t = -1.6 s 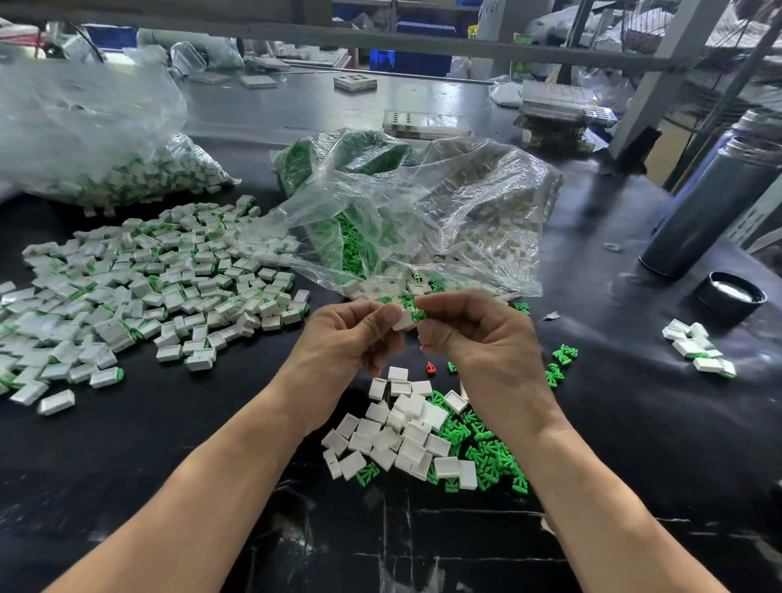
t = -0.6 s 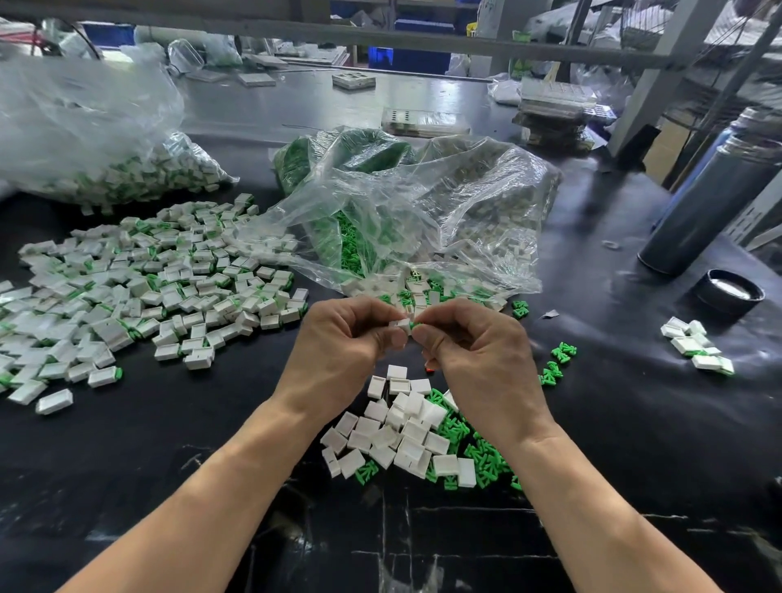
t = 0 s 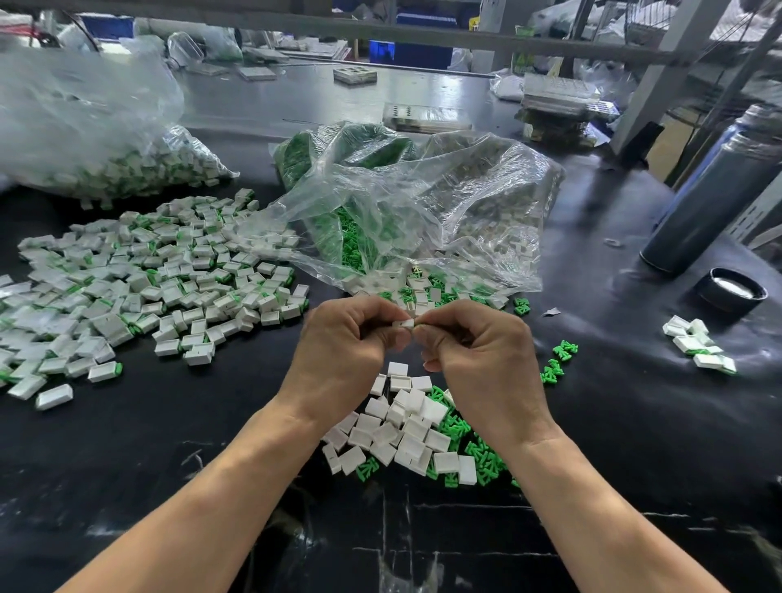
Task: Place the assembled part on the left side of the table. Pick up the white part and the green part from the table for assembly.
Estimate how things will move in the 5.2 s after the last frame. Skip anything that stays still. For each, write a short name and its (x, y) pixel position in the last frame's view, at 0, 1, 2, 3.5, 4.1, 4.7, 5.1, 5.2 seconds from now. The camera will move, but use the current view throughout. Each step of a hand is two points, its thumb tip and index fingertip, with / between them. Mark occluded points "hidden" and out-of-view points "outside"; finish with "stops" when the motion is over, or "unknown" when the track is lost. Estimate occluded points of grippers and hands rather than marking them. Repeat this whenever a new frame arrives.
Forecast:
white plastic housing: (407, 323) (435, 324) (433, 327) (415, 315) (418, 322) (385, 313) (320, 306) (300, 300)
green plastic clip: (414, 322) hidden hidden (426, 310) (410, 311) (395, 311) (327, 305) (306, 292)
left hand: (400, 336)/(410, 330) (434, 324)/(444, 311) (449, 335)/(445, 319) (427, 324)/(425, 307) (427, 326)/(423, 313) (399, 319)/(395, 301) (325, 307)/(320, 293) (302, 305)/(297, 288)
right hand: (421, 332)/(414, 328) (455, 280)/(413, 356) (455, 291)/(416, 356) (446, 285)/(428, 328) (433, 307)/(428, 322) (435, 309)/(430, 323) (442, 312)/(438, 325) (444, 313)/(443, 327)

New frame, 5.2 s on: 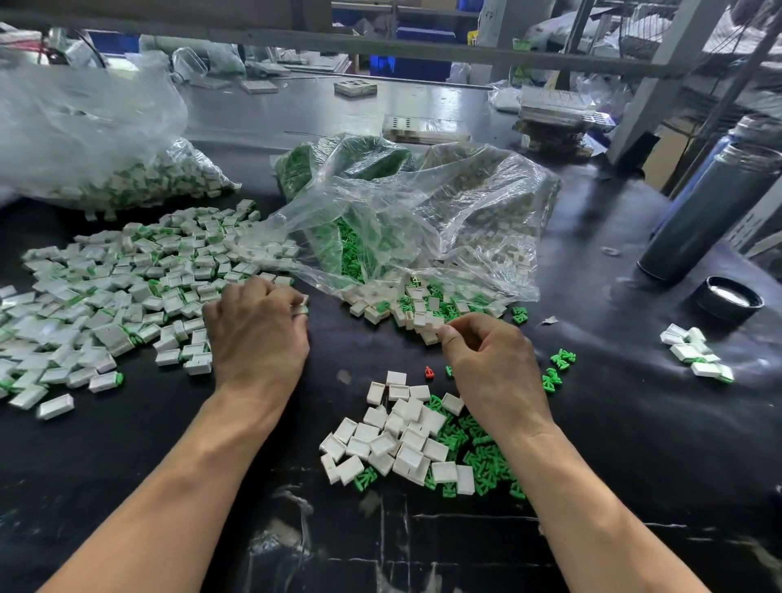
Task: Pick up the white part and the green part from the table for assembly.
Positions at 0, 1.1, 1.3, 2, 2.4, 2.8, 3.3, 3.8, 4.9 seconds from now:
white plastic housing: (396, 378) hidden hidden hidden (378, 333) (381, 326) (382, 323) (403, 332) (408, 330)
green plastic clip: hidden hidden (436, 346) (438, 345) hidden hidden hidden hidden (415, 329)
left hand: (301, 314)/(297, 298) (399, 379)/(402, 372) (398, 374)/(399, 367) (390, 354)/(391, 349) (392, 346)/(391, 329) (381, 336)/(395, 314) (393, 337)/(396, 313) (411, 336)/(399, 331) (409, 336)/(404, 328)
right hand: (442, 322)/(441, 336) (441, 338)/(437, 327) (440, 341)/(442, 336) (438, 347)/(444, 338) (446, 335)/(438, 330) (423, 343)/(432, 330) (434, 337)/(429, 327) (432, 321)/(431, 309) (422, 325)/(420, 323)

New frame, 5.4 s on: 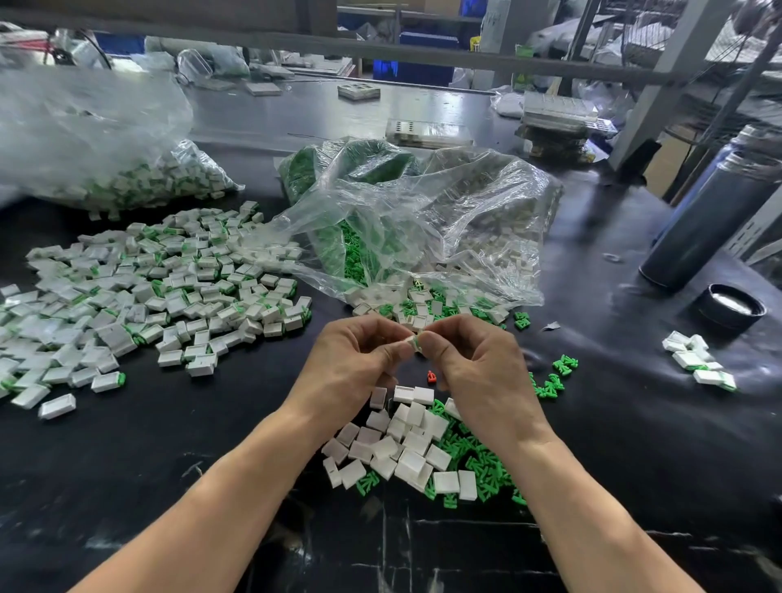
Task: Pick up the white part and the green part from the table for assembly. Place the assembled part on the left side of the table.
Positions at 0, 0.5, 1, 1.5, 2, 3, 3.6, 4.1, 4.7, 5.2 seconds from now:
white plastic housing: (412, 342) (414, 331) (412, 333) (437, 333) (439, 337) (434, 331) (413, 334) hidden hidden hidden
green plastic clip: (418, 341) (418, 332) (419, 332) (444, 330) (443, 329) (442, 327) (418, 333) hidden hidden hidden
white plastic housing: (379, 397) (379, 397) (379, 397) (379, 397) (379, 397) (379, 397) (379, 397) (379, 397) (378, 403) (390, 372)
left hand: (413, 345)/(414, 344) (414, 337)/(419, 338) (411, 339)/(415, 335) (442, 340)/(438, 335) (449, 342)/(447, 340) (441, 338)/(439, 334) (418, 340)/(414, 333) (293, 317)/(293, 318) (406, 395)/(401, 377) (388, 375)/(384, 363)
right hand: (421, 333)/(421, 338) (425, 323)/(422, 330) (428, 331)/(418, 338) (454, 300)/(406, 348) (460, 316)/(412, 346) (460, 302)/(411, 347) (419, 333)/(418, 332) (469, 323)/(465, 333) (446, 364)/(446, 356) (443, 350)/(444, 342)

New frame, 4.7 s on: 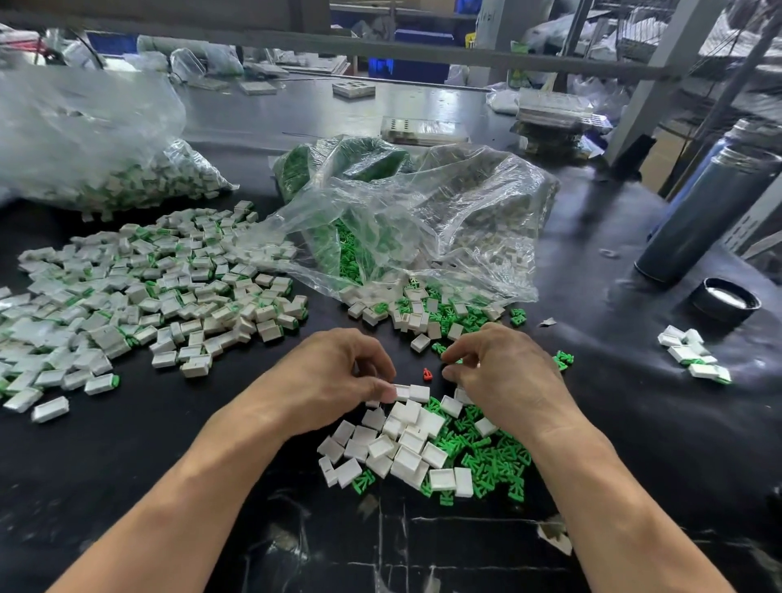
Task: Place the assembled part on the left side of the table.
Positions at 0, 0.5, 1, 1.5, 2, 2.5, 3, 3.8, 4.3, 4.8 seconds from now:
white plastic housing: (373, 401) (385, 370) (397, 338) (404, 339) (401, 335) (400, 337) (401, 340) (399, 329) (425, 327) (428, 335)
green plastic clip: hidden hidden hidden (412, 336) (408, 334) (408, 337) (408, 342) (408, 331) (432, 326) (434, 330)
left hand: (402, 393)/(397, 375) (384, 373)/(380, 361) (407, 355)/(398, 337) (410, 356)/(409, 342) (406, 343)/(401, 338) (391, 347)/(404, 336) (392, 349)/(409, 344) (392, 339)/(403, 331) (428, 337)/(426, 329) (437, 341)/(436, 335)
right hand: (442, 361)/(441, 353) (439, 348)/(440, 340) (427, 326)/(429, 320) (417, 332)/(417, 329) (414, 335)/(413, 334) (416, 346)/(413, 342) (419, 349)/(413, 347) (422, 333)/(406, 334) (446, 298)/(405, 361) (448, 308)/(398, 343)

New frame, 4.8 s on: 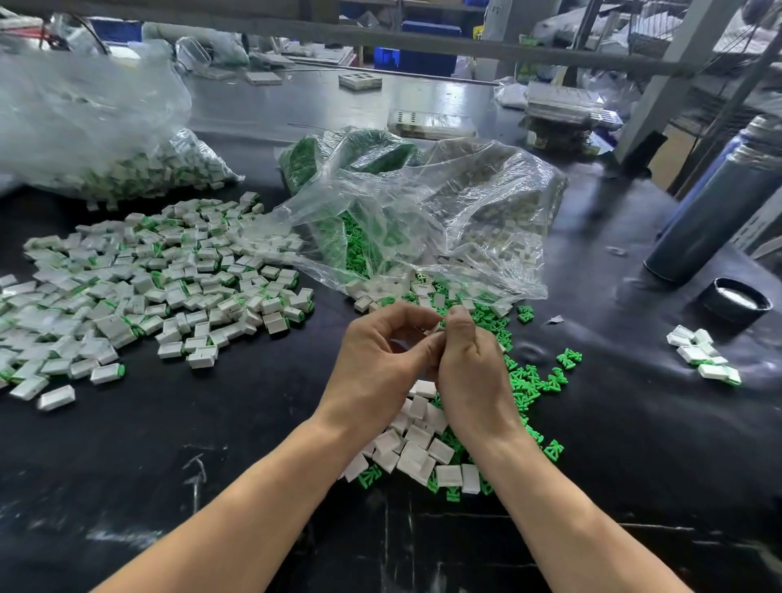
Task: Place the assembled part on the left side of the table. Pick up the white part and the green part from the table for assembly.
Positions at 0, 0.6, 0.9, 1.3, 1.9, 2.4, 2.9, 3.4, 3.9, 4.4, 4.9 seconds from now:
white plastic housing: (437, 330) (435, 329) (426, 327) (415, 324) (425, 337) (414, 327) (412, 334) (414, 340) (348, 333) (290, 328) (290, 328)
green plastic clip: (442, 325) (438, 322) (436, 321) (431, 326) (424, 333) (419, 325) (417, 335) hidden hidden hidden hidden
left hand: (446, 336)/(444, 330) (447, 334)/(446, 329) (443, 328)/(438, 321) (417, 334)/(419, 321) (415, 341)/(422, 327) (414, 339)/(418, 326) (411, 342)/(414, 332) (416, 340)/(420, 332) (309, 316)/(305, 313) (405, 367)/(408, 361) (414, 389)/(411, 383)
right hand: (458, 303)/(405, 338) (457, 309)/(405, 336) (460, 292)/(408, 343) (423, 328)/(417, 316) (432, 327)/(431, 323) (422, 334)/(418, 326) (421, 338)/(422, 334) (423, 338)/(422, 336) (456, 329)/(455, 333) (464, 343)/(462, 345) (453, 345)/(458, 345)

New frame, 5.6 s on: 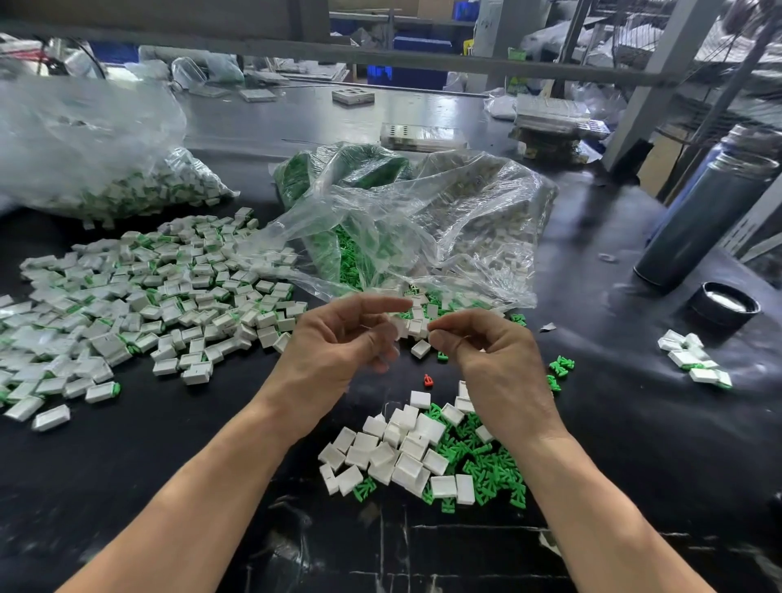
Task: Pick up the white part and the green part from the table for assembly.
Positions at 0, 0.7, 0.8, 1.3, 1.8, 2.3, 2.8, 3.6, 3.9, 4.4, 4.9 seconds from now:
white plastic housing: (397, 325) (408, 330) (410, 333) (410, 336) (404, 347) (410, 331) (429, 339) (435, 341) (437, 341) (422, 342) (409, 343)
green plastic clip: hidden (422, 327) (419, 327) (416, 331) (409, 346) (416, 330) (435, 336) hidden hidden (423, 332) hidden
left hand: (397, 332)/(408, 307) (407, 332)/(409, 325) (405, 336)/(410, 328) (415, 338)/(409, 333) (391, 362)/(403, 355) (406, 344)/(410, 340) (435, 346)/(435, 344) (446, 348)/(443, 348) (446, 347)/(444, 346) (425, 339)/(420, 336) (406, 348)/(412, 346)
right hand: (429, 333)/(430, 322) (426, 325)/(430, 322) (427, 326)/(428, 325) (423, 331)/(421, 335) (418, 352)/(409, 348) (432, 330)/(415, 322) (441, 307)/(398, 359) (453, 325)/(409, 350) (451, 328)/(408, 347) (445, 310)/(427, 350) (411, 343)/(412, 337)

